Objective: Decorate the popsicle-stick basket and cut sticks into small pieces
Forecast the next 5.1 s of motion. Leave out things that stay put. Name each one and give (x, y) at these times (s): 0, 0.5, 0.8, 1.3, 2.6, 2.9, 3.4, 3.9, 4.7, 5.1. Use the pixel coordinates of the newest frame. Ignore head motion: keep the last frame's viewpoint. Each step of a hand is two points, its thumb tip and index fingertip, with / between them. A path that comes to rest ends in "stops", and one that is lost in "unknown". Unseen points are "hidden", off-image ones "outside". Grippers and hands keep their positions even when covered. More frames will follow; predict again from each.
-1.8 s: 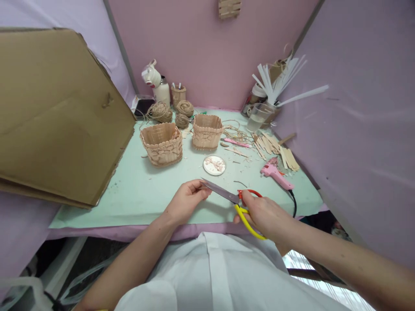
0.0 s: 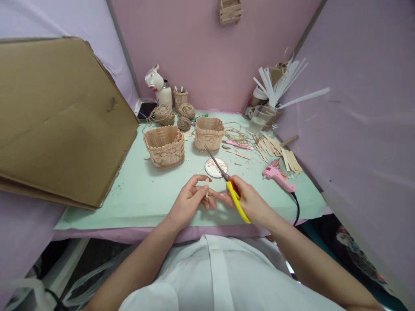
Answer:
scissors with yellow and red handles: (228, 181) (226, 187) (227, 193) (227, 194) (227, 197) (235, 188) (233, 196) (233, 196) (237, 196) (237, 198)
left hand: (211, 185)/(210, 182) (208, 184)/(206, 179) (206, 184)/(205, 180) (206, 185)/(205, 182) (208, 186)/(209, 185) (209, 184)/(209, 186) (210, 187)/(211, 186) (211, 188)/(213, 188) stops
right hand: (221, 195)/(232, 193) (221, 202)/(232, 196) (224, 206)/(232, 195) (224, 208)/(230, 194) (227, 207)/(232, 202) (235, 200)/(239, 200) (231, 209)/(239, 200) (232, 210)/(239, 201) (238, 209)/(242, 200) (237, 213)/(243, 201)

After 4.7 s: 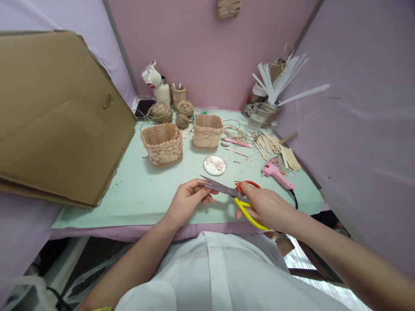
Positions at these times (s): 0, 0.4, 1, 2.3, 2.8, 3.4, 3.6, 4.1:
scissors with yellow and red handles: (235, 194) (236, 195) (238, 198) (237, 183) (233, 172) (237, 169) (239, 173) (236, 167)
small wooden popsicle stick piece: (211, 191) (211, 191) (212, 194) (207, 188) (211, 194) (205, 184) (205, 185) (210, 197)
left hand: (211, 187)/(213, 187) (212, 188)/(213, 188) (213, 191)/(215, 192) (211, 185)/(203, 183) (215, 191)/(208, 188) (209, 184)/(206, 181) (209, 183)/(206, 183) (213, 193)/(215, 194)
right hand: (237, 206)/(241, 198) (236, 211)/(242, 198) (242, 207)/(245, 203) (232, 195)/(241, 196) (217, 186)/(223, 181) (224, 182)/(232, 182) (228, 186)/(236, 187) (221, 186)/(227, 182)

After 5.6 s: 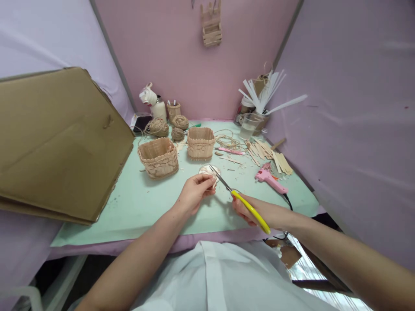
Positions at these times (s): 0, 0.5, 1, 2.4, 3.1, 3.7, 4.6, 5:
scissors with yellow and red handles: (232, 192) (229, 192) (228, 191) (223, 188) (241, 177) (223, 189) (212, 178) (215, 179)
small wooden popsicle stick piece: (215, 181) (215, 182) (213, 183) (212, 184) (202, 168) (206, 173) (195, 164) (199, 167)
left hand: (218, 178)/(215, 181) (218, 179)/(215, 182) (217, 180)/(215, 183) (215, 183)/(214, 183) (205, 170)/(203, 169) (207, 177)/(207, 178) (196, 165)/(196, 167) (199, 171)/(201, 170)
right hand: (230, 203)/(241, 212) (228, 207)/(241, 210) (224, 209)/(240, 210) (219, 196)/(236, 205) (237, 190)/(243, 194) (222, 202)/(226, 201) (209, 187)/(213, 192) (211, 190)/(213, 193)

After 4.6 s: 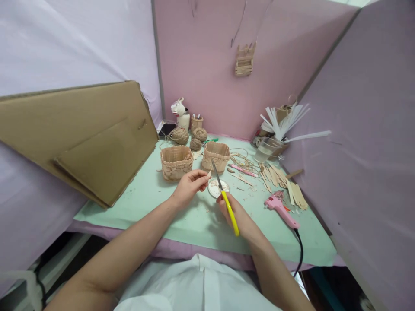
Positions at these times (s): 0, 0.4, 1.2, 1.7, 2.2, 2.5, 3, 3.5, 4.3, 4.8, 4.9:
scissors with yellow and red handles: (222, 192) (225, 193) (224, 195) (221, 198) (220, 198) (221, 200) (220, 201) (220, 200) (225, 208) (227, 216) (227, 217)
small wooden popsicle stick piece: (209, 175) (212, 178) (212, 176) (209, 177) (210, 180) (210, 181) (211, 182) (211, 183) (213, 192) (210, 201) (210, 202)
left hand: (210, 176)/(210, 178) (212, 182)/(213, 182) (211, 177)/(212, 177) (210, 180)/(210, 181) (213, 182)/(211, 183) (214, 183)/(212, 185) (215, 183)/(212, 186) (214, 183)/(212, 190) (215, 192)/(213, 198) (213, 202)/(212, 207) (213, 203)/(212, 208)
right hand: (218, 200)/(220, 206) (219, 203)/(220, 207) (218, 202)/(222, 208) (215, 206)/(220, 211) (216, 208)/(219, 213) (217, 211)/(220, 216) (216, 211)/(221, 219) (217, 214)/(220, 216) (223, 222)/(229, 224) (228, 232)/(234, 234) (229, 233)/(235, 236)

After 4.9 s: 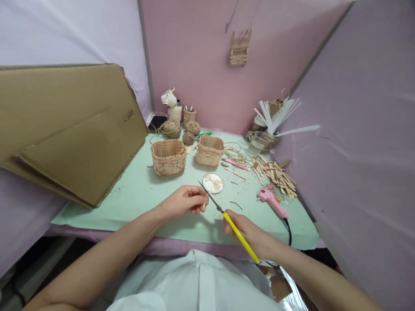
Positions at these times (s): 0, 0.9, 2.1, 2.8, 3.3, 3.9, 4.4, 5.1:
scissors with yellow and red handles: (223, 213) (218, 229) (229, 217) (228, 217) (227, 227) (227, 232) (229, 220) (229, 226)
small wooden popsicle stick piece: (206, 199) (196, 220) (211, 198) (212, 201) (207, 210) (205, 217) (203, 209) (204, 211)
left hand: (209, 199)/(207, 204) (199, 222)/(199, 228) (213, 198)/(215, 203) (214, 199)/(215, 205) (208, 210)/(210, 214) (208, 220)/(211, 224) (207, 208)/(208, 213) (203, 213)/(208, 213)
right hand: (225, 228)/(231, 230) (224, 248)/(229, 246) (230, 232)/(239, 239) (229, 232)/(240, 238) (229, 244)/(239, 247) (230, 247)/(237, 250) (234, 239)/(242, 239) (231, 244)/(236, 234)

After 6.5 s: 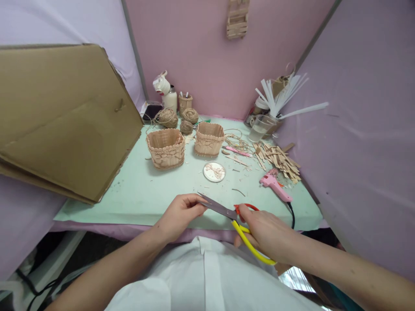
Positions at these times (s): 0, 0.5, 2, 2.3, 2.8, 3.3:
scissors with yellow and red handles: (234, 217) (231, 205) (227, 209) (226, 209) (228, 210) (228, 212)
small wooden popsicle stick piece: (204, 206) (203, 194) stops
left hand: (207, 207)/(212, 207) (205, 192)/(205, 195) (210, 196)/(211, 194) stops
right hand: (236, 232)/(242, 226) (234, 222)/(242, 221) (223, 227)/(233, 217) (222, 227)/(232, 217) (223, 228)/(233, 218) (223, 228)/(234, 220)

